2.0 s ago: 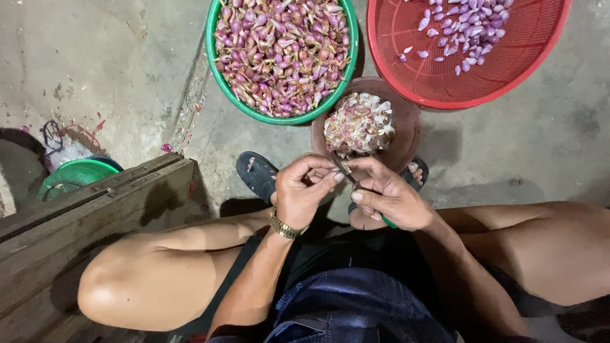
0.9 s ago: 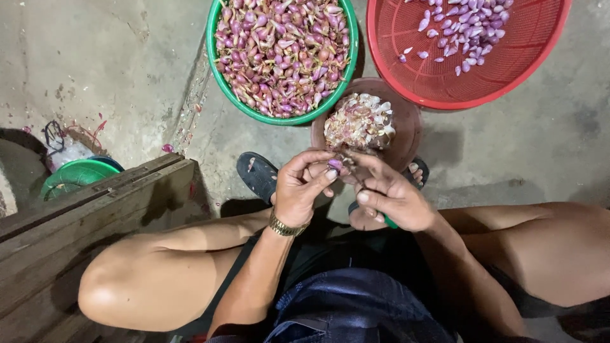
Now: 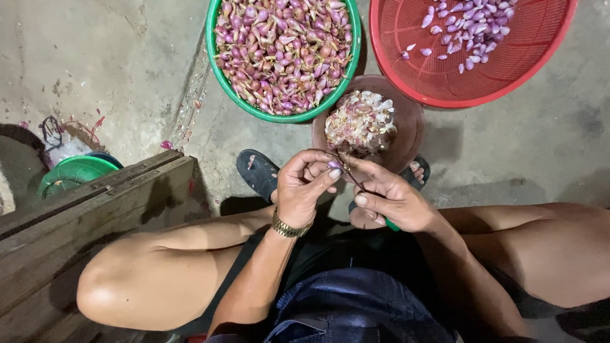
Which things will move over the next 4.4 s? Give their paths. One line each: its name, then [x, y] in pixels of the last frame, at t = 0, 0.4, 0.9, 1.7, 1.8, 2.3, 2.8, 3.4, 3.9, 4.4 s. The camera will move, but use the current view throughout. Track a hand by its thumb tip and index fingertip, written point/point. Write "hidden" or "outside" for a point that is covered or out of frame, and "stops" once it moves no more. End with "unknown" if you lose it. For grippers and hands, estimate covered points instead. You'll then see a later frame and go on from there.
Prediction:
green-handled knife: [366, 192] [368, 191] [368, 192] [368, 187] [367, 188] [367, 189] [366, 188] [371, 175] [380, 174] [378, 157]
purple shallot: [334, 166] [333, 164] [334, 165] [336, 160] [338, 160] [334, 162] [334, 160] [333, 161] [379, 104] hidden
left hand: [334, 172]/[327, 157] [334, 172]/[326, 158] [338, 175]/[328, 160] [332, 169]/[329, 149] [334, 172]/[330, 152] [332, 169]/[328, 157] [329, 164]/[327, 154] [333, 170]/[324, 154] [358, 110]/[355, 95] [267, 53]/[252, 41]
right hand: [359, 198]/[345, 158] [362, 192]/[346, 153] [359, 193]/[346, 158] [360, 189]/[354, 146] [357, 195]/[348, 144] [359, 187]/[350, 153] [359, 185]/[352, 152] [367, 175]/[366, 142] [382, 144]/[367, 147] [356, 151]/[362, 148]

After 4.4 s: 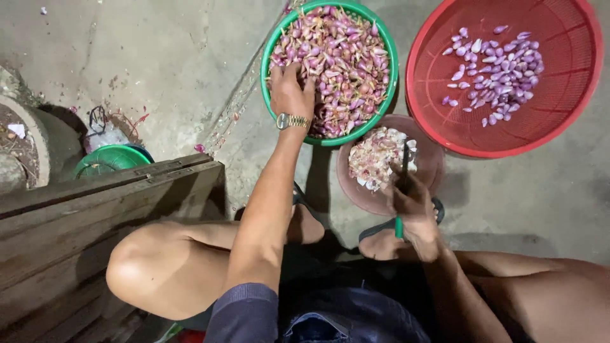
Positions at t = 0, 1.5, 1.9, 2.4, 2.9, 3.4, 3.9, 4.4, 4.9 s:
green-handled knife: [402, 189] [388, 214] [385, 213] [393, 218] [398, 212] [387, 217] [399, 209] [389, 217] [397, 211]
left hand: [311, 81]/[300, 69] [366, 193]/[361, 179] [363, 199]/[357, 185] [369, 201]/[367, 189] [361, 186]/[358, 177] [369, 195]/[365, 188] [361, 189]/[364, 179] [364, 196]/[359, 183] [365, 191]/[366, 179]
right hand: [382, 180]/[387, 178] [383, 215]/[372, 182] [381, 223]/[374, 183] [385, 216]/[380, 188] [392, 215]/[387, 179] [383, 223]/[376, 188] [394, 212]/[394, 181] [385, 224]/[375, 189] [392, 212]/[389, 177]

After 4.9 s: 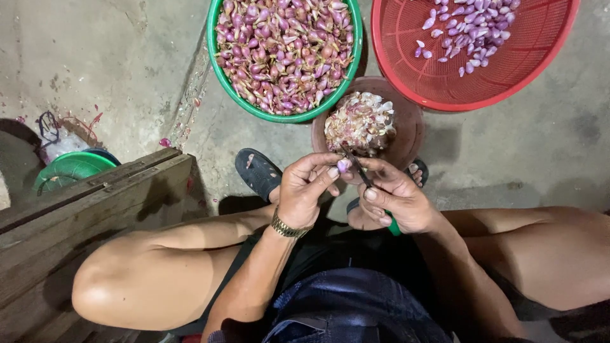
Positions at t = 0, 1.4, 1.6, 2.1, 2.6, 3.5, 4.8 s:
green-handled knife: [371, 189] [370, 182] [373, 177] [383, 168] [394, 161] [375, 161] [393, 166]
left hand: [338, 171]/[337, 157] [331, 167]/[330, 156] [332, 165]/[329, 152] [335, 147]/[334, 140] [265, 63]/[255, 54] [291, 101]/[290, 88] [338, 116]/[335, 114]
right hand: [367, 190]/[357, 154] [366, 183]/[362, 153] [369, 174]/[365, 146] [380, 156]/[378, 128] [376, 147]/[380, 158] [362, 159]/[370, 126] [376, 157]/[376, 138]

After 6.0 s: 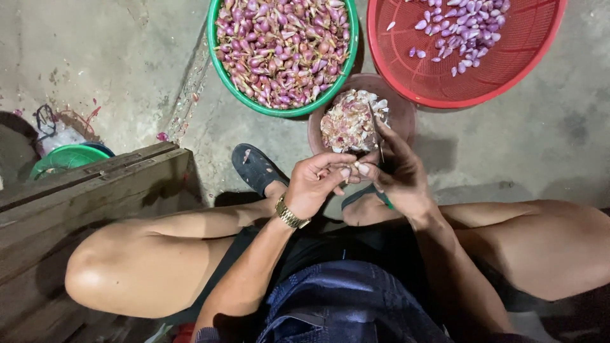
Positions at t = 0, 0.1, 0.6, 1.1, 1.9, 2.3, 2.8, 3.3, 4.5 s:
green-handled knife: [381, 158] [384, 160] [375, 178] [369, 192] [376, 184] [371, 188] [369, 187] [376, 184] [370, 185]
handful of small shallots: [349, 171] [336, 167] [320, 168] [324, 173] [336, 168] [328, 169] [330, 177] [331, 163] [334, 166]
left hand: [346, 171]/[352, 156] [343, 167]/[351, 153] [343, 171]/[338, 157] [345, 176]/[340, 172] [341, 167]/[342, 157] [346, 171]/[338, 161] [354, 173]/[348, 169] [337, 160]/[337, 154] [340, 166]/[338, 157]
right hand: [359, 170]/[375, 121] [363, 168]/[376, 120] [373, 179]/[361, 145] [367, 202]/[350, 162] [372, 184]/[363, 150] [366, 194]/[356, 158] [366, 188]/[356, 161] [371, 186]/[362, 152] [367, 192]/[357, 156]

